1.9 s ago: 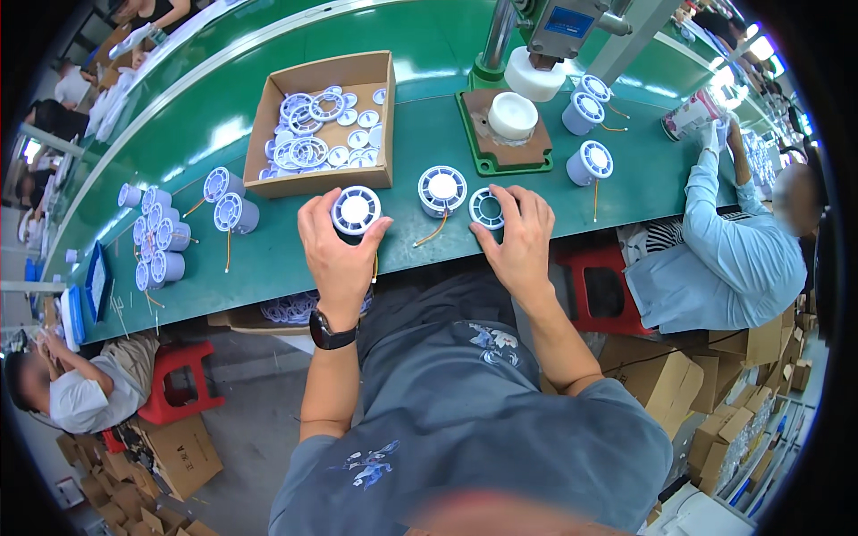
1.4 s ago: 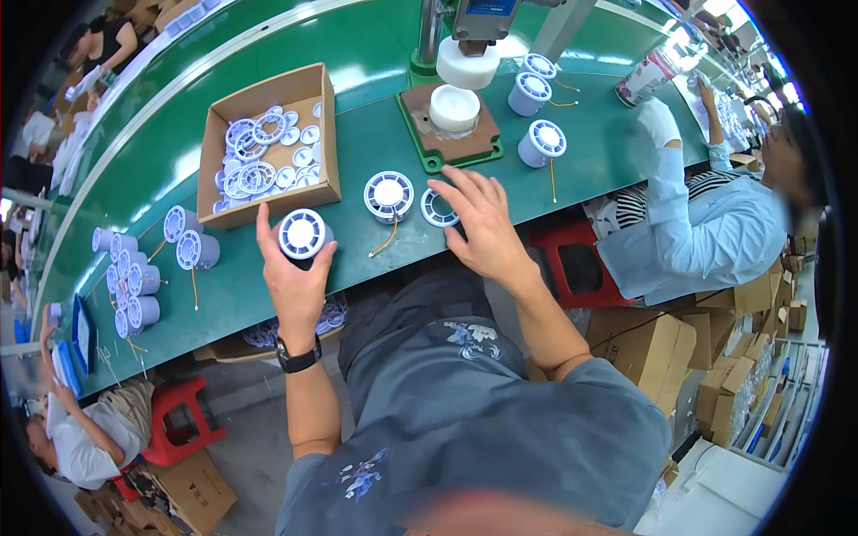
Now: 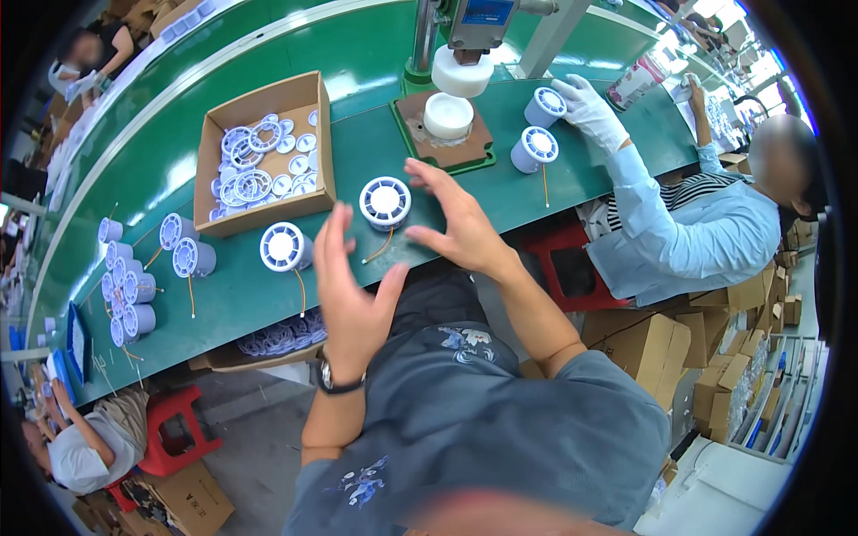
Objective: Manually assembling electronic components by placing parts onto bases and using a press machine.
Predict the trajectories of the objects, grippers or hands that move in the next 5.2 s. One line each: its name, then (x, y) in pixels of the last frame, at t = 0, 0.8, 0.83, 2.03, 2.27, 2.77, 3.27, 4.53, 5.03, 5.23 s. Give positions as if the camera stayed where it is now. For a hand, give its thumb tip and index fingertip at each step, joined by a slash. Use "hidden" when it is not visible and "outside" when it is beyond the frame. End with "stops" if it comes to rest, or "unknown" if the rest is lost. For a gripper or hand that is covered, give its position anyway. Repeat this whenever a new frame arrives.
lavender cylindrical housing with wire: (284, 248) (284, 248) (284, 248) (284, 248) (284, 248) (327, 224) (438, 101) (444, 106) (456, 100) (456, 100)
lavender cylindrical housing with wire: (385, 202) (439, 107) (440, 106) (454, 108) (454, 108) (503, 119) (517, 156) (537, 126) stops
lavender spoked plastic ring: (385, 200) hidden hidden hidden hidden (495, 114) (504, 148) (537, 125) stops
press lever with red knob: hidden hidden hidden hidden hidden hidden hidden (607, 54) outside hidden
left hand: (387, 261)/(344, 212) (450, 105)/(424, 74) (453, 106)/(429, 77) (419, 208)/(385, 158) (275, 267)/(234, 243) (349, 230)/(308, 190) (455, 102)/(429, 73) (487, 124)/(468, 87) (398, 80)/(362, 26) (188, 121)/(185, 91)
right hand: (410, 231)/(409, 164) (509, 147)/(506, 128) (526, 120)/(525, 101) unknown

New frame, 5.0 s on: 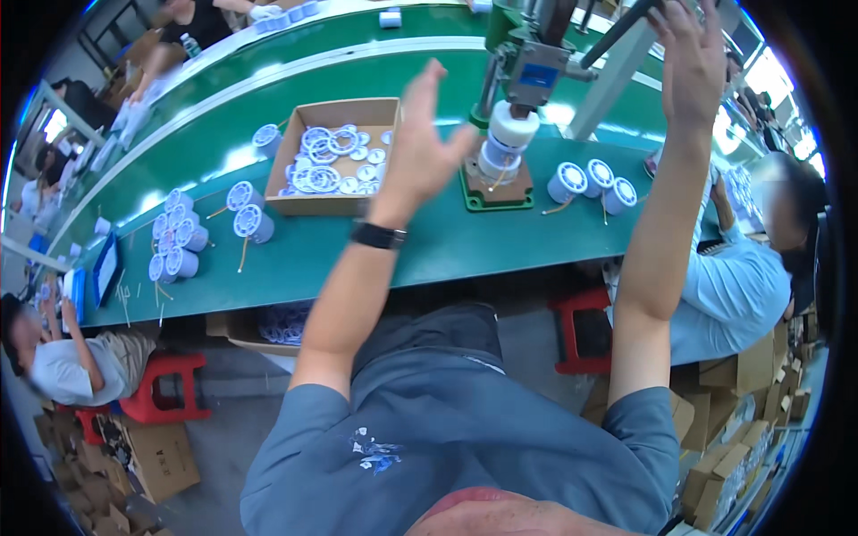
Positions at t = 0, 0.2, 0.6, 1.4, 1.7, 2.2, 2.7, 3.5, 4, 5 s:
lavender cylindrical housing with wire: (505, 145) (505, 145) (503, 149) (551, 187) stops
lavender spoked plastic ring: (571, 177) (571, 177) (571, 177) (554, 185) stops
lavender cylindrical housing with wire: (267, 139) (267, 139) (245, 103) (427, 222) (427, 222) (426, 224) (423, 229) stops
lavender cylindrical housing with wire: (253, 224) (253, 224) (253, 224) (253, 224) (253, 224) (373, 250) (384, 243) stops
small white plastic disc: hidden hidden hidden hidden hidden hidden hidden hidden (439, 184) (424, 223)
left hand: (458, 119)/(436, 67) (269, 112)/(271, 84) (250, 121)/(240, 92) (352, 262)/(361, 233) (241, 247)/(229, 233) (382, 274)/(367, 249) (391, 260)/(380, 217) (349, 187)/(351, 182) (335, 173)/(340, 161) (333, 265)/(331, 249)
right hand: (687, 30)/(684, 7) (592, 113)/(614, 85) (488, 150)/(530, 112) (541, 197)/(558, 173) (550, 200)/(557, 177) (435, 252)/(423, 219) (423, 251)/(409, 219) (352, 161)/(347, 158) (440, 192)/(432, 181) (428, 240)/(427, 224)

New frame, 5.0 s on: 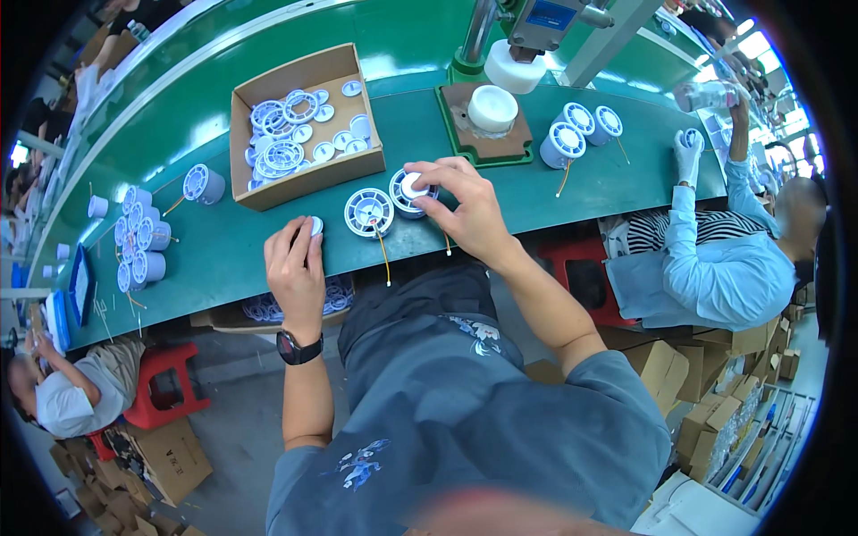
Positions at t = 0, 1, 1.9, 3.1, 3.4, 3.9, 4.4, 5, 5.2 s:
lavender cylindrical housing with wire: (369, 213) (369, 213) (369, 213) (369, 213) (369, 213) (369, 213) (369, 213) (369, 213) (354, 203)
small white plastic disc: (312, 226) (361, 211) (367, 211) (350, 205) stops
lavender spoked plastic ring: hidden hidden hidden (266, 142) (311, 238) (317, 240) (301, 238) (351, 205) (351, 201)
lavender spoked plastic ring: hidden hidden hidden (308, 103) (457, 148) (459, 206) stops
left hand: (312, 238)/(308, 220) (364, 223)/(362, 204) (371, 229)/(370, 210) (256, 149)/(255, 137) (307, 257)/(308, 242) (326, 257)/(311, 220) (324, 250)/(290, 210) (365, 228)/(341, 177) (366, 228)/(339, 173)
right hand: (418, 203)/(416, 186) (413, 200)/(414, 184) (418, 202)/(416, 185) (306, 99)/(300, 86) (462, 142)/(458, 121) (481, 209)/(480, 185) (467, 216)/(467, 176) (477, 229)/(455, 193) (473, 228)/(456, 191)

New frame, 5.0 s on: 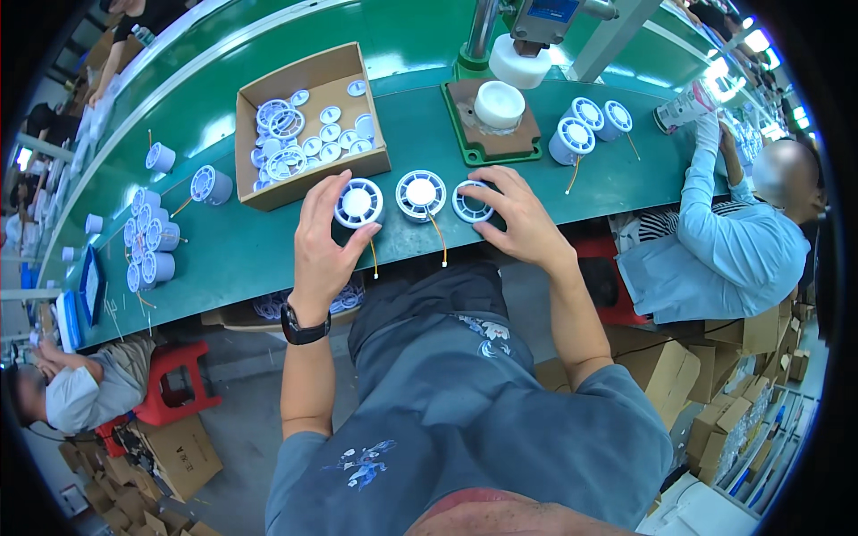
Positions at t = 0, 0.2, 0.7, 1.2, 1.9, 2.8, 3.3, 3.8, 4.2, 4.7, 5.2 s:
press lever with red knob: hidden hidden hidden hidden hidden hidden hidden outside (623, 82) hidden hidden
lavender cylindrical housing with wire: (420, 196) (420, 196) (420, 196) (419, 194) (419, 193) (462, 127) (494, 93) (480, 96) (490, 94) (508, 88) (512, 92)
lavender cylindrical housing with wire: (358, 206) (359, 201) (323, 212) stops
small white plastic disc: (420, 192) (420, 192) (420, 192) (418, 191) (418, 189) (459, 124) hidden hidden hidden hidden hidden
small white plastic disc: (357, 202) (356, 198) (319, 210) stops
lavender spoked plastic ring: (357, 202) (356, 198) (319, 210) stops
lavender spoked plastic ring: (473, 201) (471, 201) (422, 185) (418, 191) (417, 189) (458, 124) hidden hidden hidden hidden hidden
lavender cylindrical housing with wire: (160, 158) (160, 158) (160, 158) (160, 158) (160, 158) (160, 158) (160, 158) (160, 158) (160, 158) (160, 158) (253, 37)
left hand: (372, 226)/(348, 175) (373, 225)/(345, 170) (346, 232)/(299, 178) (340, 234)/(293, 184) (418, 230)/(383, 177) (478, 148)/(447, 105) (509, 95)/(490, 62) (514, 114)/(499, 84) (505, 112)/(489, 82) (258, 51)/(240, 47) (260, 54)/(246, 29)
right hand: (485, 226)/(464, 190) (482, 224)/(464, 187) (420, 218)/(419, 159) (410, 223)/(420, 167) (416, 229)/(429, 154) (561, 112)/(589, 69) unknown

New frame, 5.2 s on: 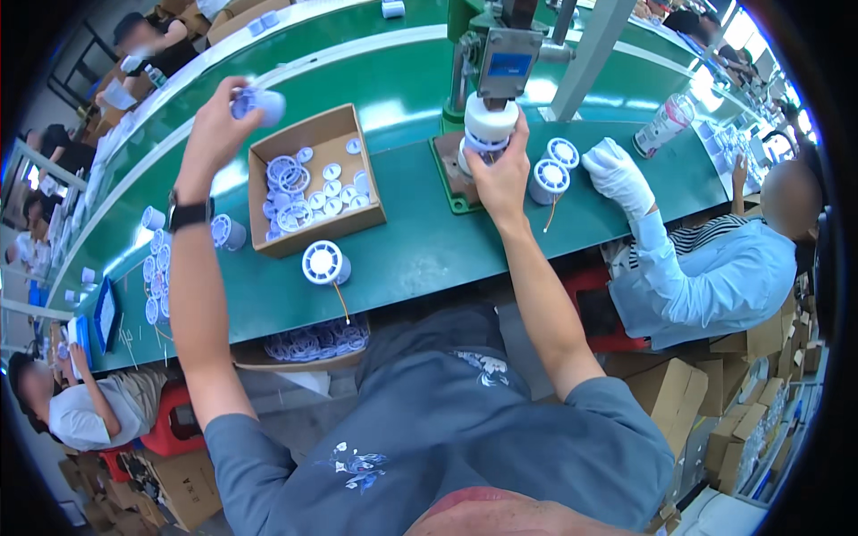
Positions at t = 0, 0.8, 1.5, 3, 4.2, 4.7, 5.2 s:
lavender cylindrical housing with wire: (487, 143) (610, 159) stops
lavender cylindrical housing with wire: (326, 263) (326, 263) (455, 184) (468, 144) (489, 143) (537, 155) (598, 177)
small white plastic disc: (322, 261) (322, 261) (454, 179) hidden hidden (539, 149) hidden
lavender spoked plastic ring: (322, 261) (322, 261) (455, 179) hidden hidden (539, 150) (601, 174)
lavender cylindrical housing with wire: (257, 106) (385, 243) stops
lavender cylindrical housing with wire: (153, 217) (153, 217) (153, 217) (153, 217) (201, 168) (267, 288) (354, 254)
left hand: (264, 116)/(251, 92) (320, 283)/(285, 249) (479, 200)/(444, 156) (492, 153)/(442, 107) (204, 176)/(192, 150) (281, 285)/(252, 263) (372, 267)/(339, 234)
right hand: (467, 150)/(515, 108) (599, 164)/(624, 145) (570, 67)/(588, 28) (646, 173)/(631, 154) (466, 146)/(515, 103) (513, 156)/(558, 123) (589, 178)/(601, 158)

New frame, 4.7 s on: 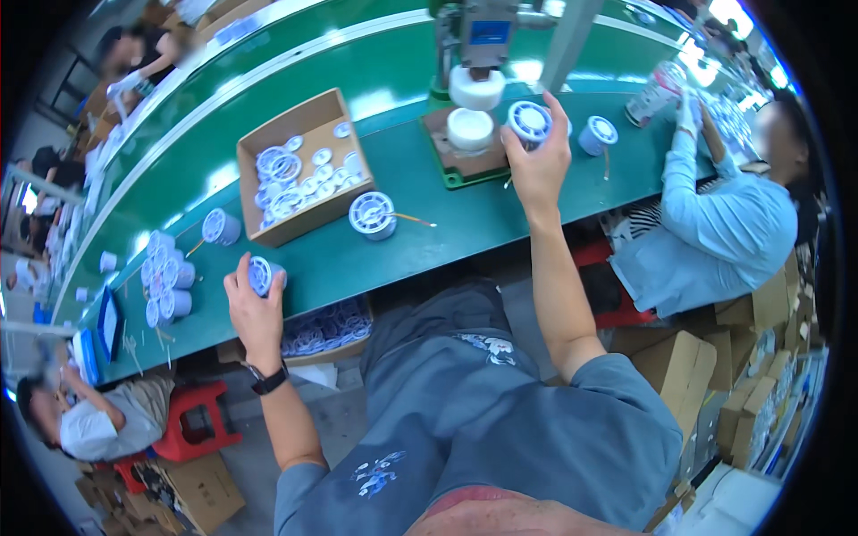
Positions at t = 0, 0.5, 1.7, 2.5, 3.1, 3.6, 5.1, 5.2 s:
lavender cylindrical housing with wire: (528, 125) (593, 147) stops
small white plastic disc: (530, 119) hidden (595, 140) stops
lavender spoked plastic ring: (530, 119) (595, 144) stops
lavender cylindrical housing with wire: (264, 276) (349, 234) stops
small white plastic disc: hidden hidden hidden (300, 238) (315, 254) (348, 230) (359, 224) (359, 224)
small white plastic disc: hidden hidden hidden (451, 211) (449, 210) (436, 201) (413, 202) (413, 202)
left hand: (279, 273)/(249, 253) (369, 247)/(333, 217) (310, 179)/(314, 172) (288, 246)/(285, 232) (323, 260)/(314, 249) (351, 242)/(347, 229) (295, 158)/(293, 148) (292, 159)/(290, 149)
right hand: (504, 128)/(548, 94) (584, 150)/(595, 129) (327, 154)/(319, 154) (454, 221)/(452, 209) (449, 222)/(449, 210) (434, 217)/(436, 203) (321, 141)/(312, 137) (309, 129)/(305, 129)

